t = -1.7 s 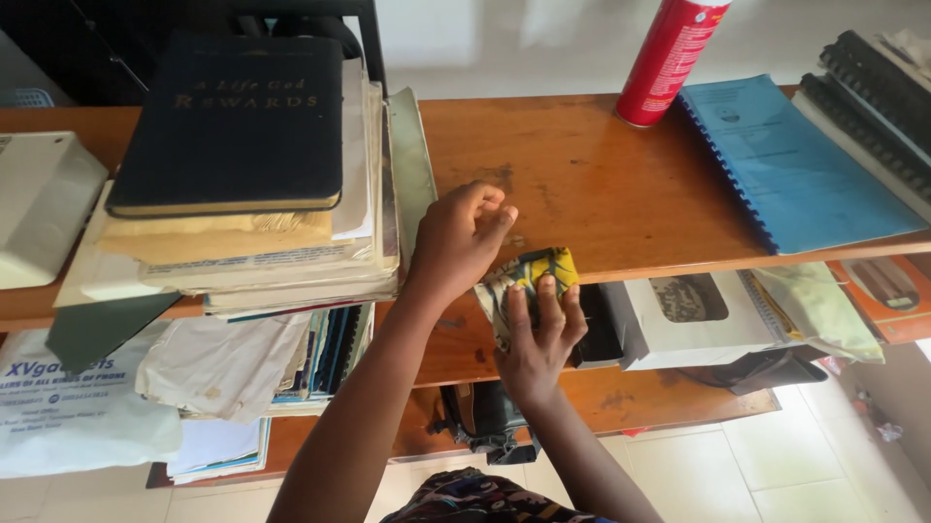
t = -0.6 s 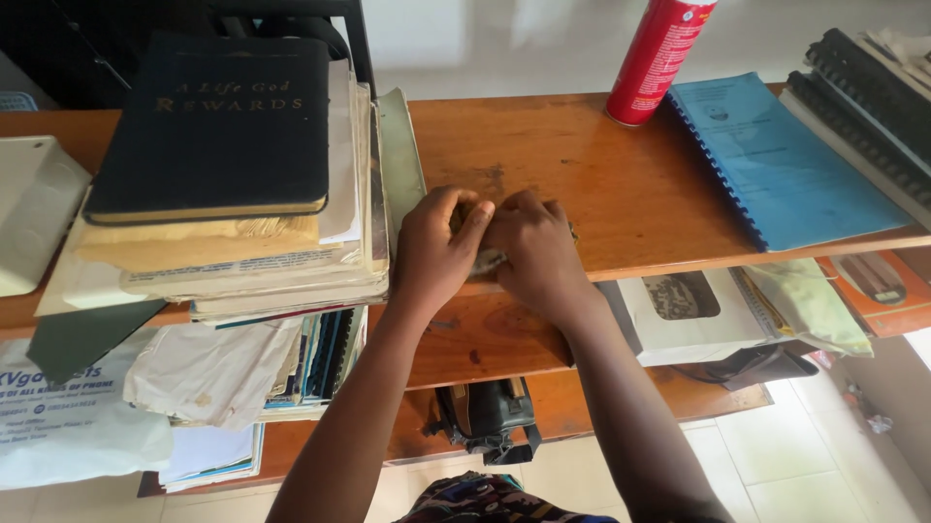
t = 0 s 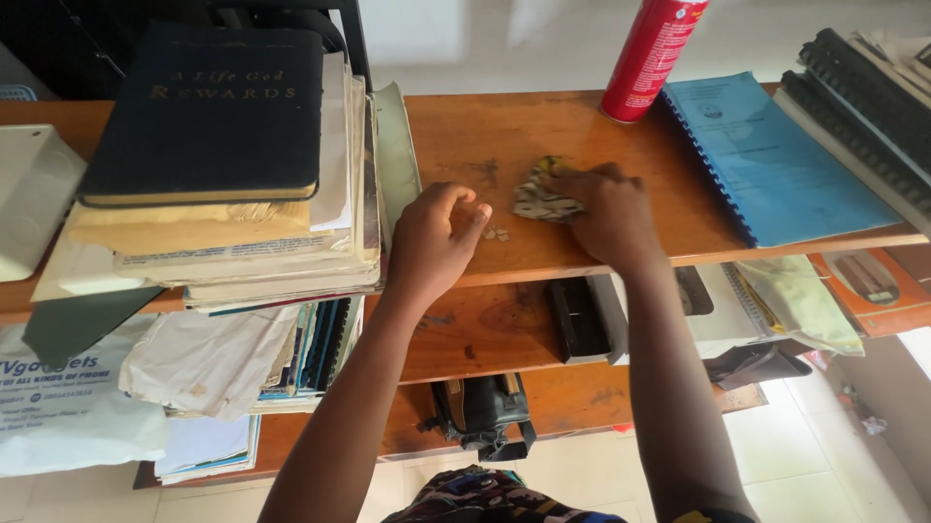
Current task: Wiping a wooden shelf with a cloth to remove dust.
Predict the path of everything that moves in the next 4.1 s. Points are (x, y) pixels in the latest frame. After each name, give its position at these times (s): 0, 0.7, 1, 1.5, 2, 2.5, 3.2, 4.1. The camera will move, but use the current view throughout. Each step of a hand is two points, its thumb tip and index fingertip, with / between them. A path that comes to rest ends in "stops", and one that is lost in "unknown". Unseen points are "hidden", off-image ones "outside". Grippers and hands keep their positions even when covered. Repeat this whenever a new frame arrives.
yellow patterned cloth: (553, 192) (561, 249) (521, 235) (531, 166) (592, 220) (539, 267) (639, 205) (554, 236)
left hand: (487, 207)/(470, 197) (498, 226)/(482, 210) (495, 221)/(480, 204) (500, 226)/(476, 193) (499, 230)/(476, 206) (492, 224)/(478, 210) stops
right hand: (578, 212)/(546, 183) (600, 278)/(564, 239) (545, 270)/(514, 221) (551, 197)/(524, 159) (621, 250)/(590, 212) (551, 304)/(534, 255) (680, 238)/(648, 195) (583, 262)/(539, 225)

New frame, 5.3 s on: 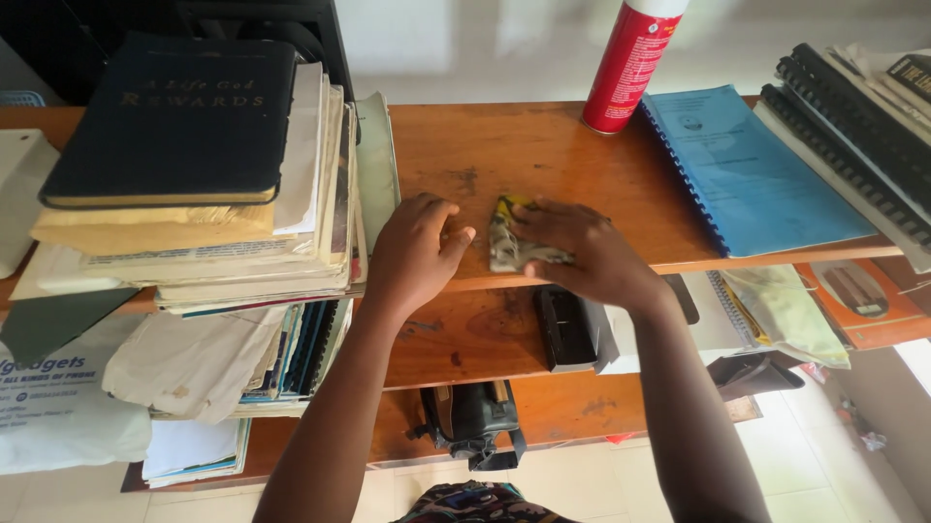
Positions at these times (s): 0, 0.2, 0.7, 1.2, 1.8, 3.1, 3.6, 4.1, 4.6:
yellow patterned cloth: (525, 237) (557, 252) (578, 206) (508, 216) (574, 228) (563, 210) (505, 201) (568, 240) (551, 178)
left hand: (469, 231)/(452, 213) (470, 230)/(452, 215) (483, 218)/(463, 197) (459, 213)/(474, 195) (478, 215)/(473, 207) (509, 218)/(471, 195) (504, 205)/(472, 185) (509, 203)/(471, 177) (515, 202)/(483, 183)
right hand: (522, 275)/(516, 228) (558, 291)/(547, 246) (576, 234)/(572, 197) (517, 252)/(503, 213) (577, 264)/(559, 222) (566, 245)/(557, 208) (516, 232)/(500, 194) (576, 279)/(553, 236) (557, 206)/(547, 166)

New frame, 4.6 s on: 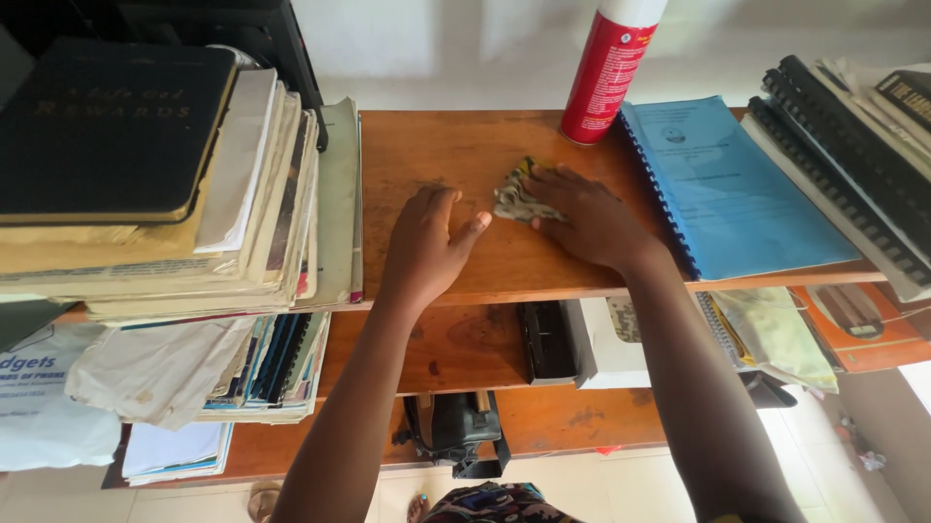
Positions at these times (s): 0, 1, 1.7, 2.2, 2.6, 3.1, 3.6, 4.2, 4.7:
yellow patterned cloth: (529, 193) (545, 255) (521, 182) (504, 252) (563, 260) (554, 204) (497, 259) (585, 292) (565, 303)
right hand: (534, 223)/(526, 181) (554, 298)/(529, 249) (526, 217)/(516, 176) (515, 287)/(490, 241) (573, 304)/(549, 258) (558, 234)/(552, 196) (493, 296)/(493, 253) (571, 306)/(568, 299) (548, 313)/(557, 306)

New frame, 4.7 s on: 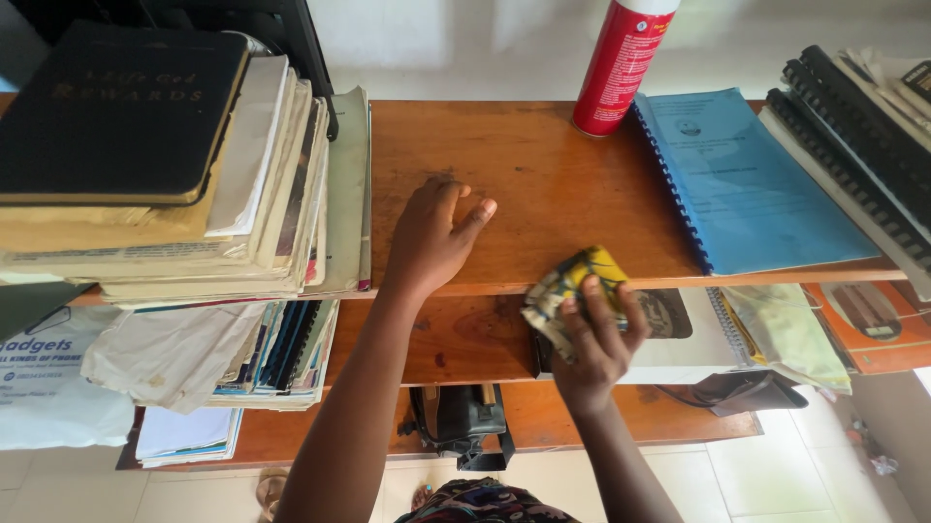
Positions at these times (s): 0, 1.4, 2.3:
yellow patterned cloth: (575, 295) (590, 246) (571, 290)
right hand: (557, 305)/(567, 297) (602, 263)/(594, 229) (570, 326)/(559, 286)

